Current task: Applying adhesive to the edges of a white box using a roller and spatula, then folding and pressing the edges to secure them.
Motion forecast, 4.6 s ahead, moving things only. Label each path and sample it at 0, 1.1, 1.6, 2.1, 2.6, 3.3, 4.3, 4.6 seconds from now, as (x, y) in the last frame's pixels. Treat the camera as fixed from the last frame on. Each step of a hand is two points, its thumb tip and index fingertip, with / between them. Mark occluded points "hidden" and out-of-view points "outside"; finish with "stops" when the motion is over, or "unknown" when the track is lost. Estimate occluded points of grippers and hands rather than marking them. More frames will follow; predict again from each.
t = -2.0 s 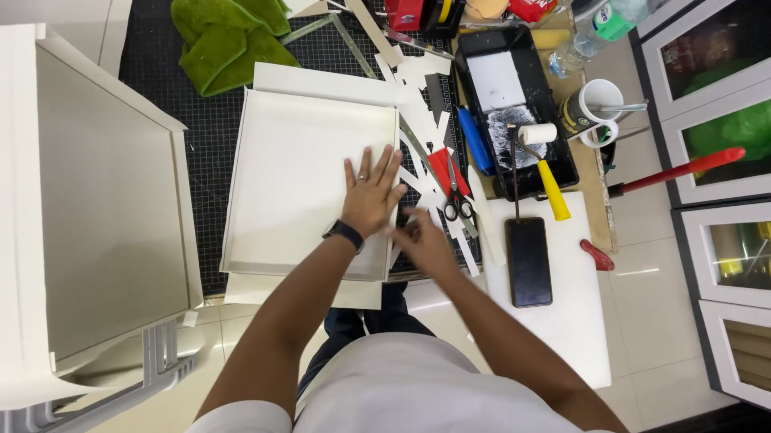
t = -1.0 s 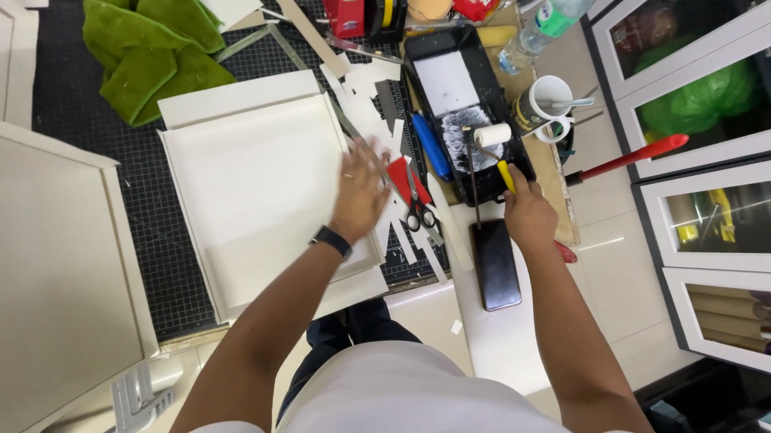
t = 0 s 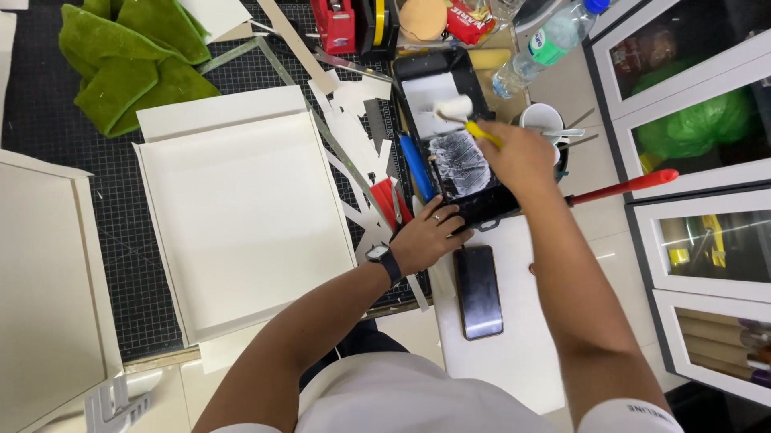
yellow-handled glue roller: (472, 126) (483, 164) (475, 160) (464, 144) (342, 238) (324, 180) (314, 138) (330, 240)
left hand: (464, 241)/(469, 231) (463, 235)/(472, 229) (464, 235)/(472, 231) (442, 237)/(471, 221) (334, 168)/(347, 154) (290, 59)/(320, 60) (283, 58)/(298, 44) (288, 61)/(300, 45)
right hand: (483, 143)/(480, 126) (492, 173)/(491, 162) (487, 173)/(479, 160) (474, 166)/(475, 140) (361, 272)/(356, 249) (340, 209)/(340, 185) (330, 171)/(329, 145) (350, 274)/(346, 245)

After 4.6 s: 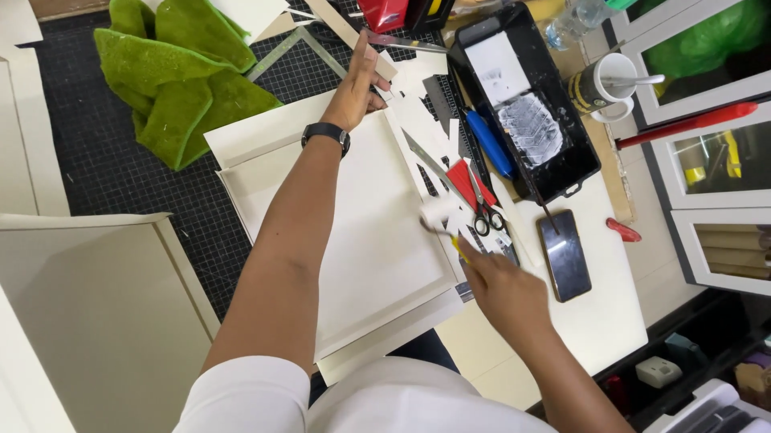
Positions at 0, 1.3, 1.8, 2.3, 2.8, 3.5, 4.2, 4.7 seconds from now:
shallow white box: (341, 231) (348, 246) (345, 250) (346, 248) (349, 251) (353, 253) (338, 253) (338, 253)
yellow-handled glue roller: (455, 241) (462, 259) (494, 294) (491, 298) (496, 315) (508, 315) (559, 139) (549, 158)
left hand: (370, 55)/(364, 31) (486, 188)/(476, 166) (484, 199)/(478, 176) (492, 216)/(484, 191) (490, 224)/(485, 196) (491, 238)/(486, 209) (372, 338)/(371, 294) (418, 290)/(385, 252)
right hand: (471, 268)/(462, 241) (475, 290)/(472, 266) (511, 334)/(507, 311) (508, 335)/(505, 314) (516, 349)/(511, 331) (528, 353)/(522, 334) (564, 167)/(568, 142) (561, 177)/(569, 158)

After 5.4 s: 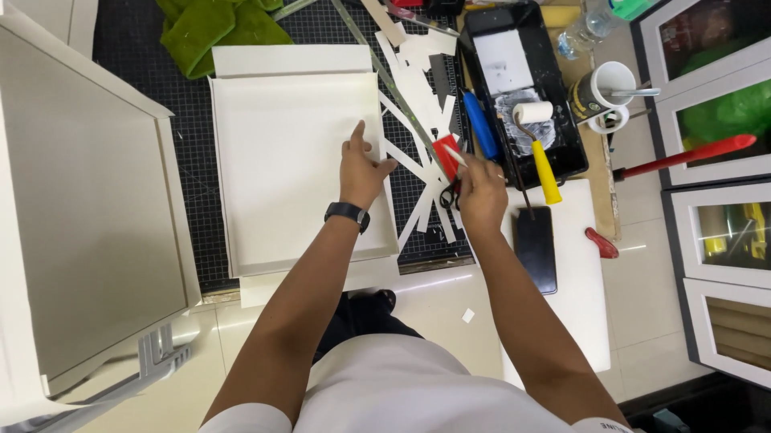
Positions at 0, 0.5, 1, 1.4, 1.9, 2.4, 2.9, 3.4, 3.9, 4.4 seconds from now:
shallow white box: (304, 172) (303, 173) (302, 173) (303, 171) (301, 170) (303, 169) (303, 169) (303, 169) (300, 171) (315, 150)
flat white spatula: (460, 160) (439, 120) (440, 154) (431, 203) (437, 247) (429, 251) (446, 265) (426, 186) (389, 103) (464, 146)
green cloth: (217, 29) (217, 29) (217, 29) (217, 29) (217, 29) (217, 29) outside outside (219, 40) (219, 40)
left hand: (391, 163)/(359, 126) (390, 161)/(359, 130) (393, 166)/(359, 134) (397, 209)/(369, 170) (386, 202)/(363, 176) (373, 137)/(343, 96) outside/(175, 14) outside (383, 154)/(363, 110) (385, 201)/(399, 137)
right hand: (463, 170)/(461, 160) (400, 112)/(386, 96) (406, 149)/(393, 134) (407, 202)/(398, 197) (408, 244)/(402, 239) (425, 256)/(423, 229) (445, 244)/(439, 236) (426, 193)/(421, 186) (387, 105)/(391, 93) (464, 171)/(473, 148)

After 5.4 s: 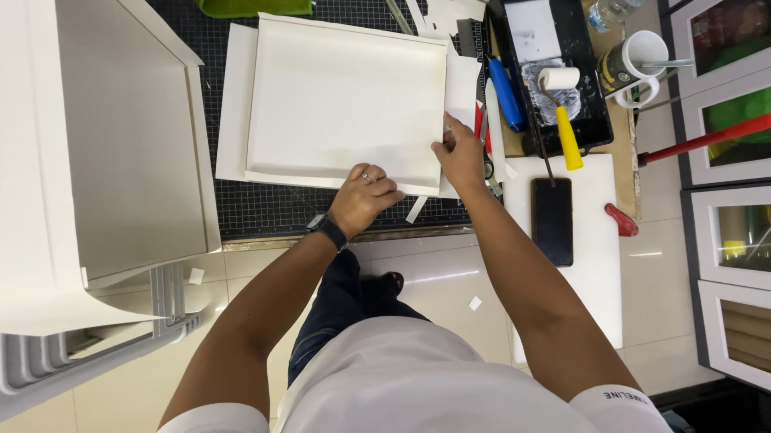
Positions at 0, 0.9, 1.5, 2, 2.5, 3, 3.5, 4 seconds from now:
left hand: (402, 194)/(399, 197) (406, 193)/(401, 189) (391, 196)/(393, 182) (358, 194)/(356, 186) (327, 189)/(325, 182) (304, 188)/(300, 182) (284, 186)/(281, 182) (275, 180)/(266, 175)
right hand: (437, 144)/(446, 116) (433, 194)/(423, 191) (432, 193)/(422, 192) (391, 195)/(386, 192) (359, 188)/(356, 187) (331, 189)/(331, 186) (314, 190)/(309, 184) (279, 180)/(276, 176)

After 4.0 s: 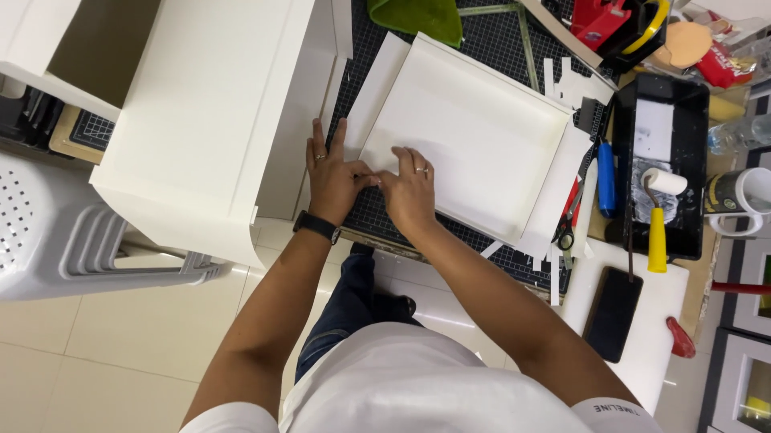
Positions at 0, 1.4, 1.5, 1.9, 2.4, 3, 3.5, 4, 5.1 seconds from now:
shallow white box: (464, 142) (462, 147) (461, 149) (458, 145) (446, 138) (444, 138) (444, 147) (439, 142) (451, 132)
flat white spatula: (587, 207) (587, 207) (587, 207) (591, 193) (585, 187) (513, 222) (386, 237) (562, 223) (566, 238)
left hand: (380, 181)/(373, 173) (373, 205)/(364, 194) (372, 205)/(364, 197) (370, 209)/(366, 192) (390, 226)/(375, 217) (402, 159)/(398, 157) (396, 153)/(392, 161) (403, 146)/(399, 153) (434, 48)/(432, 39)
right hand: (382, 182)/(381, 178) (520, 242)/(528, 238) (520, 242)/(527, 239) (590, 214)/(602, 200) (583, 211)/(593, 206) (509, 255)/(517, 231) (396, 280)/(397, 248) (550, 253)/(571, 235) (559, 269)/(578, 248)

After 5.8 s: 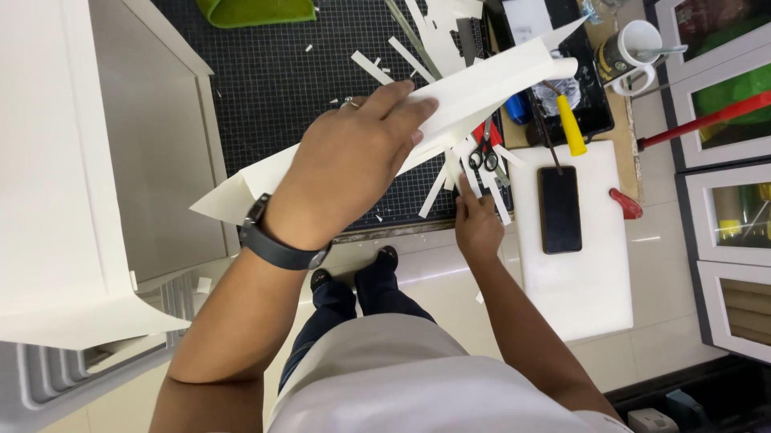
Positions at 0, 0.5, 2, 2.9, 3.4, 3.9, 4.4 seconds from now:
shallow white box: (416, 126) (402, 149) (386, 174) (381, 177) (375, 176) (379, 175) (382, 168)
flat white spatula: (459, 172) (456, 168) (364, 223) (332, 248) (362, 219) (334, 240) (346, 230)
left hand: (410, 138)/(427, 102) (375, 164)/(415, 128) (358, 185)/(370, 142) (358, 178)/(370, 144) (358, 179)/(370, 141) (360, 178)/(372, 138) (360, 176)/(372, 132)
right hand: (460, 200)/(464, 178) (459, 191)/(462, 171) (376, 248)/(371, 226) (341, 271)/(334, 244) (374, 242)/(366, 222) (360, 269)/(334, 241) (365, 255)/(348, 228)

